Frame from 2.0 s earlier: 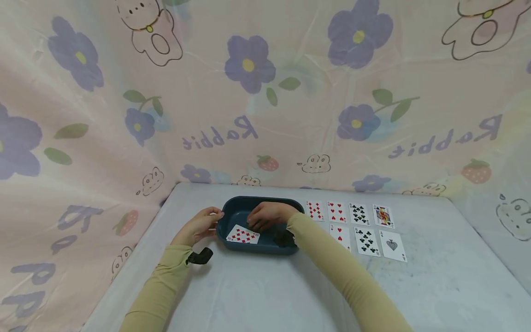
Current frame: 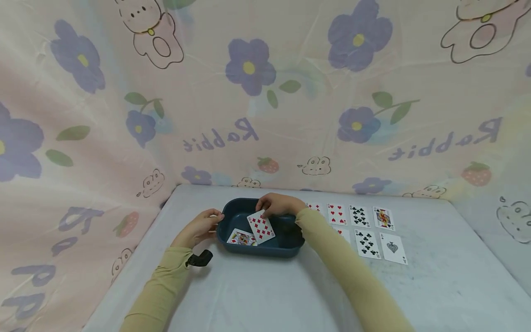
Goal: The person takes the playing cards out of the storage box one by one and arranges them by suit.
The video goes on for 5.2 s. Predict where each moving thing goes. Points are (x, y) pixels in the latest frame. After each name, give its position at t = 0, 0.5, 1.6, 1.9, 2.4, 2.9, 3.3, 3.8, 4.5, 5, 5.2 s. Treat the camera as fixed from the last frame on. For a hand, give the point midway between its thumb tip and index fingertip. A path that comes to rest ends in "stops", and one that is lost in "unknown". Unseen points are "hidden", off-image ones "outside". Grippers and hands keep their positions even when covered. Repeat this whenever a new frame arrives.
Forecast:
ten of diamonds card: (261, 227) (286, 209) (328, 223) (322, 233) (319, 238) stops
right hand: (261, 216) (289, 198) (337, 212) (332, 220) (327, 227) (327, 229) (327, 227) (328, 226) (302, 199) (256, 218) (251, 225)

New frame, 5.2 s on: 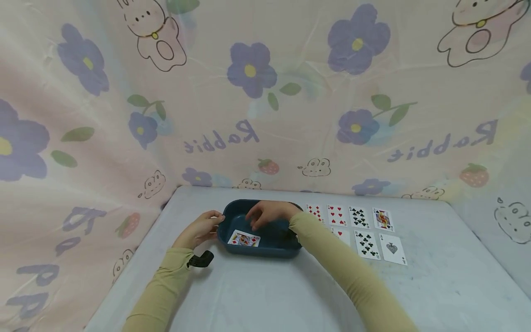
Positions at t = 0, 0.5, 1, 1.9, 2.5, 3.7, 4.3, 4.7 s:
queen of diamonds card: (244, 239) (244, 239) (244, 239) (251, 238) (268, 229) (312, 219) (333, 259) (326, 274)
right hand: (252, 226) (245, 233) (243, 236) (248, 234) (267, 222) (322, 207) (340, 245) (335, 261)

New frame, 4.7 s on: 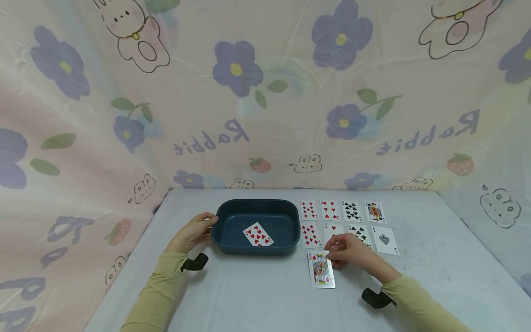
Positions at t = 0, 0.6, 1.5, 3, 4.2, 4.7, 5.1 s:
eight of hearts card: (258, 235) (258, 235) (258, 235) (258, 235) (267, 226) (290, 204) (333, 231)
right hand: (329, 256) (327, 257) (310, 224) (259, 231) (270, 216) (303, 200) (339, 217)

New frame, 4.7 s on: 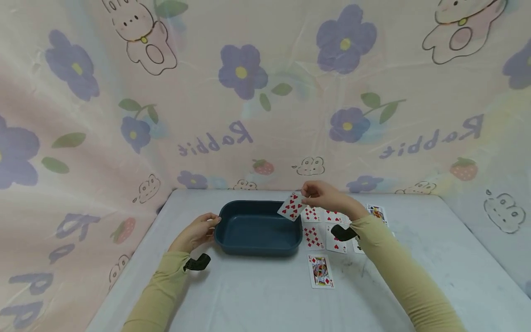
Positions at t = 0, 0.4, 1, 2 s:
eight of hearts card: (292, 206) (335, 233) (350, 273) (347, 272)
right hand: (306, 202) (341, 220) (353, 258) (350, 259)

